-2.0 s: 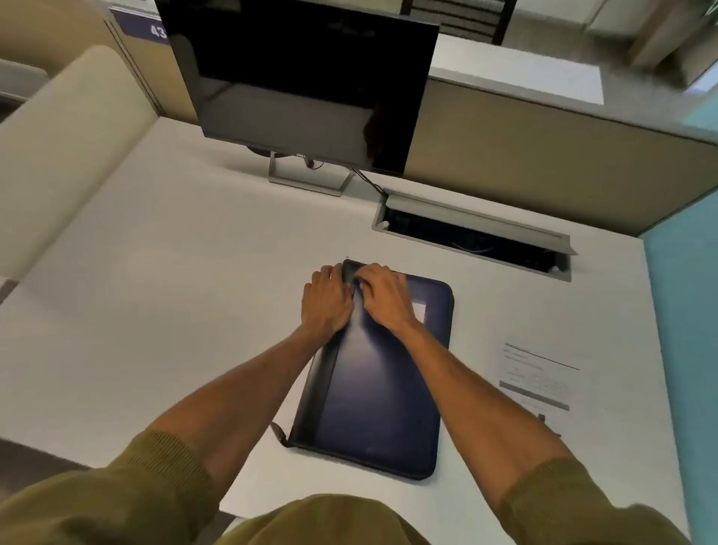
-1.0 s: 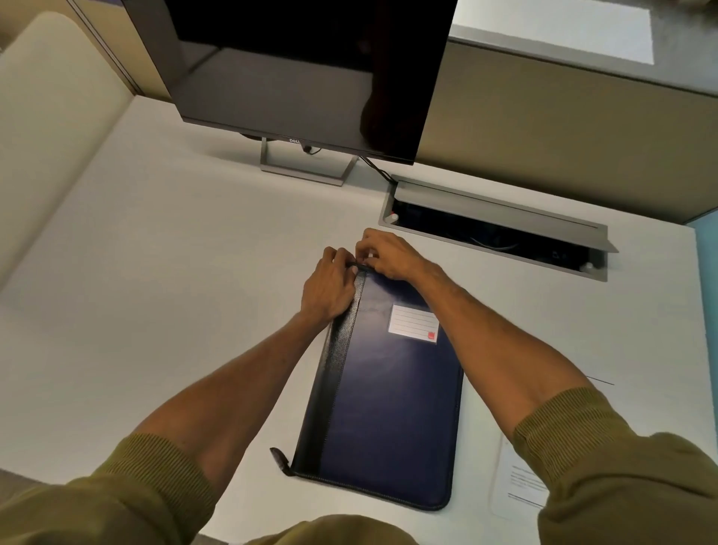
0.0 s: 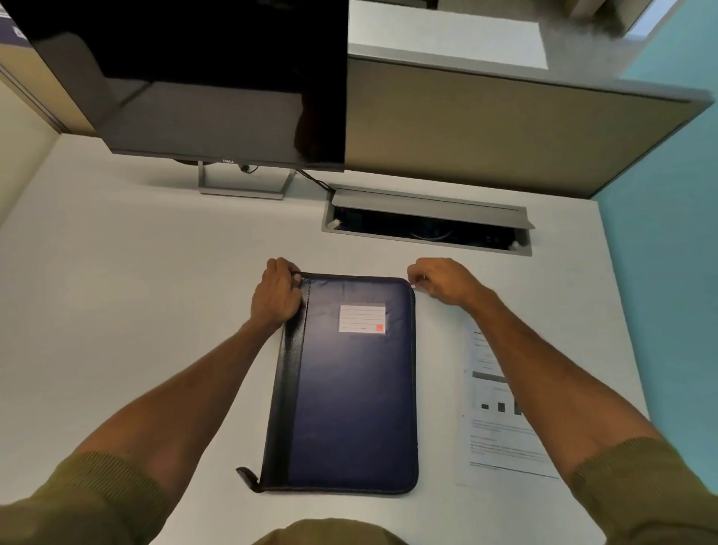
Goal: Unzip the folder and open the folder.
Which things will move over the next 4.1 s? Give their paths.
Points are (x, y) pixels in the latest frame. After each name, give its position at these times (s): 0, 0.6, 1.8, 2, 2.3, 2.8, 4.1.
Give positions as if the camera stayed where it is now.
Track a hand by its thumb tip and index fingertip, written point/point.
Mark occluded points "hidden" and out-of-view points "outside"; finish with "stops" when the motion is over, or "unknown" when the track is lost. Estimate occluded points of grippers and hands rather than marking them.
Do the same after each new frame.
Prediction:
left hand: (294, 275)/(292, 273) (403, 289)/(396, 278) (335, 388)/(309, 342) (339, 389)/(312, 347) (341, 390)/(313, 349) (362, 393)/(346, 346) (345, 441)/(331, 382)
right hand: (422, 281)/(420, 282) (421, 287)/(420, 286) (434, 360)/(429, 361) (435, 376)/(431, 377) (432, 419)/(429, 418) (444, 433)/(437, 431) (429, 484)/(429, 491)

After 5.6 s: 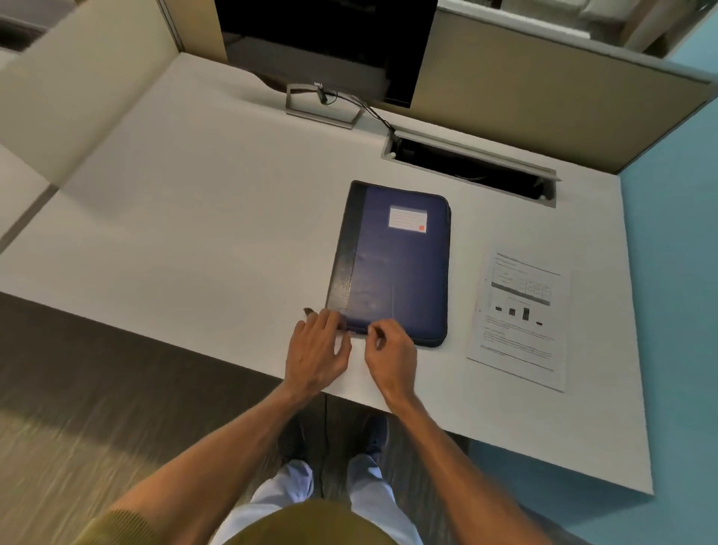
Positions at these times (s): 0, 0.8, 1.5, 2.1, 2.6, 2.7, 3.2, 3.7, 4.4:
navy zippered document folder: (390, 263) (394, 263) (394, 263) (394, 263) (394, 263) (394, 263) (401, 259) (404, 260) (377, 250)
left hand: (347, 334)/(340, 328) (360, 337)/(337, 331) (348, 334)/(342, 335) (323, 330)/(326, 317) (319, 317)/(317, 313) (319, 305)/(318, 301) (363, 273)/(353, 252) (364, 251)/(356, 250) (347, 168)/(343, 150)
right hand: (372, 330)/(372, 328) (370, 333)/(367, 308) (372, 332)/(367, 307) (383, 327)/(376, 303) (382, 326)/(372, 303) (377, 326)/(372, 305) (434, 301)/(457, 291) (480, 261)/(467, 279) (337, 202)/(340, 191)

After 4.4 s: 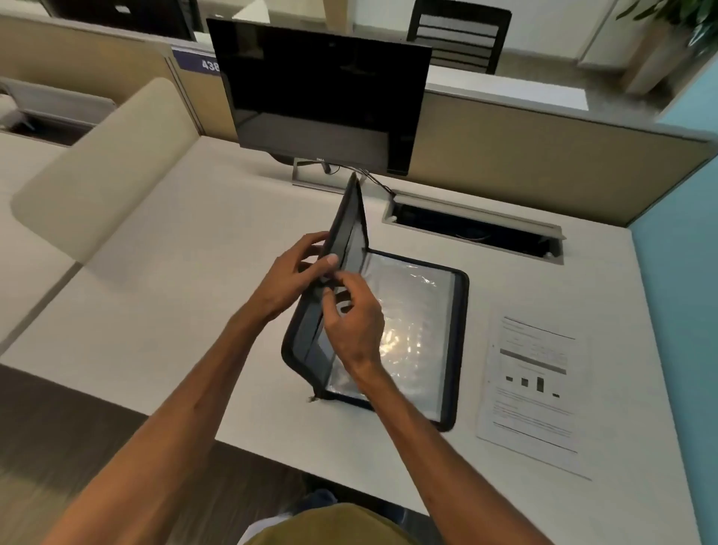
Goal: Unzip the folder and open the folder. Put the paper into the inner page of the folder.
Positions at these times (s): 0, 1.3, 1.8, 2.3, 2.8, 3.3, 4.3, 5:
navy zippered document folder: (370, 328) (343, 321) stops
printed white paper sheets: (536, 387) (536, 387) (536, 387) (536, 387) (538, 387) (533, 383) (589, 334) (516, 330)
left hand: (335, 255)/(333, 234) (269, 305)/(249, 283) (373, 306)/(358, 276) (499, 362)/(486, 332) (514, 359)/(492, 346) (510, 355)/(502, 349) (562, 330)/(556, 314) (461, 315)/(442, 297)
right hand: (327, 286)/(330, 274) (292, 332)/(295, 303) (388, 326)/(395, 297) (552, 383)/(580, 365) (575, 398)/(607, 398) (576, 384)/(575, 384) (608, 356)/(604, 353) (560, 329)/(555, 322)

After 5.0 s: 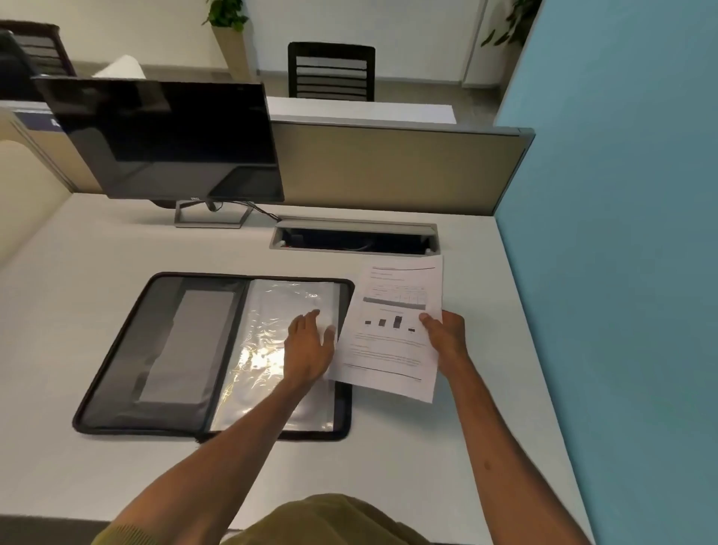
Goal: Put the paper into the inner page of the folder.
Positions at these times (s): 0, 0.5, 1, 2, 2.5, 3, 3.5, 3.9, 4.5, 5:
printed white paper sheets: (392, 326) (385, 315) (351, 307) (328, 291) (359, 259) (373, 234) (376, 236) (375, 227) (369, 218) (370, 216)
left hand: (331, 322)/(317, 309) (308, 360)/(304, 329) (210, 308)/(215, 315) (203, 308)/(201, 284) (279, 301)/(282, 278) (290, 301)/(290, 283) (286, 298)/(286, 277) (284, 279)/(282, 274) (276, 273)/(284, 267) (289, 288)/(289, 285)
right hand: (424, 316)/(423, 310) (416, 308)/(414, 305) (378, 298)/(377, 296) (351, 282)/(352, 281) (381, 257)/(380, 253) (392, 236)/(391, 231) (394, 236)/(398, 233) (394, 227)/(400, 224) (386, 220)/(395, 217) (387, 218)/(395, 216)

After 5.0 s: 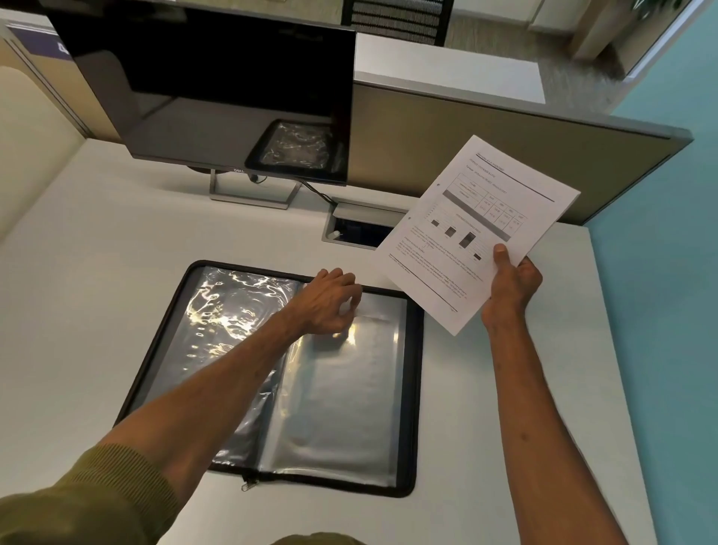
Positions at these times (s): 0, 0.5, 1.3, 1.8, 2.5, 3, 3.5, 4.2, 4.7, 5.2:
printed white paper sheets: (469, 234) (472, 236) (393, 193) (389, 213) (376, 231) (375, 239) (387, 228) (379, 226) (377, 225) (359, 250)
left hand: (355, 307)/(353, 301) (364, 296)/(369, 298) (359, 315)/(386, 297) (360, 314)/(378, 303) (352, 292)/(351, 288) (320, 286)/(321, 282) (324, 285)/(323, 280) (324, 286)/(322, 280) (311, 281)/(313, 277) (314, 282)/(313, 277)
right hand: (496, 243)/(502, 238) (500, 245)/(506, 239) (419, 213)/(417, 209) (414, 232)/(413, 229) (404, 239)/(403, 237) (400, 245)/(402, 235) (410, 239)/(415, 228) (403, 231)/(406, 220) (400, 231)/(404, 220) (383, 243)/(385, 233)

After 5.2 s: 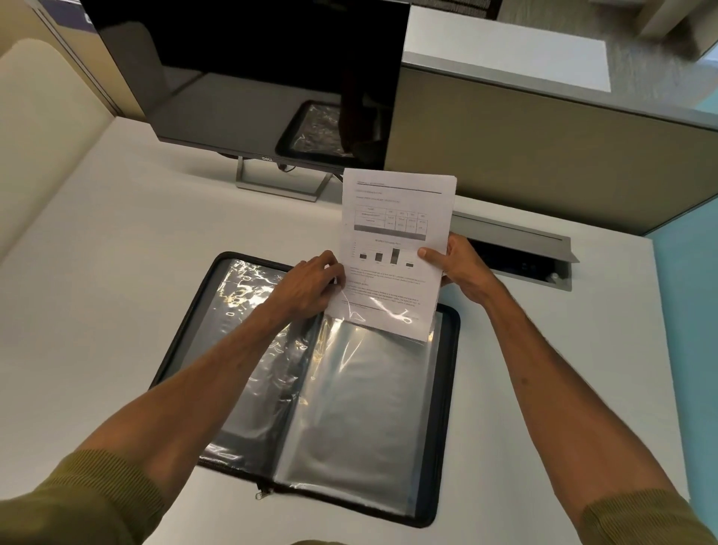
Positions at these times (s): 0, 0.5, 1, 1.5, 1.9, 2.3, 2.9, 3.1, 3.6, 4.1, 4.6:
printed white paper sheets: (392, 255) (390, 268) (385, 299) (378, 328) (376, 330) (374, 350) (366, 379) (363, 387) (358, 404) stops
left hand: (341, 286)/(340, 280) (388, 296)/(387, 290) (386, 297)/(385, 293) (384, 297)/(384, 292) (379, 298)/(383, 295) (378, 301)/(379, 293) (380, 298)/(383, 291) (378, 295)/(381, 289) (379, 297)/(379, 290) (368, 308)/(379, 289) (257, 343)/(256, 317)
right hand: (419, 249)/(421, 237) (417, 263)/(420, 248) (419, 263)/(421, 252) (426, 284)/(423, 267) (415, 267)/(411, 255) (410, 282)/(402, 270) (408, 305)/(398, 297) (394, 299)/(400, 305) (398, 317)/(394, 313) (398, 316)/(400, 298) (345, 358)/(343, 328)

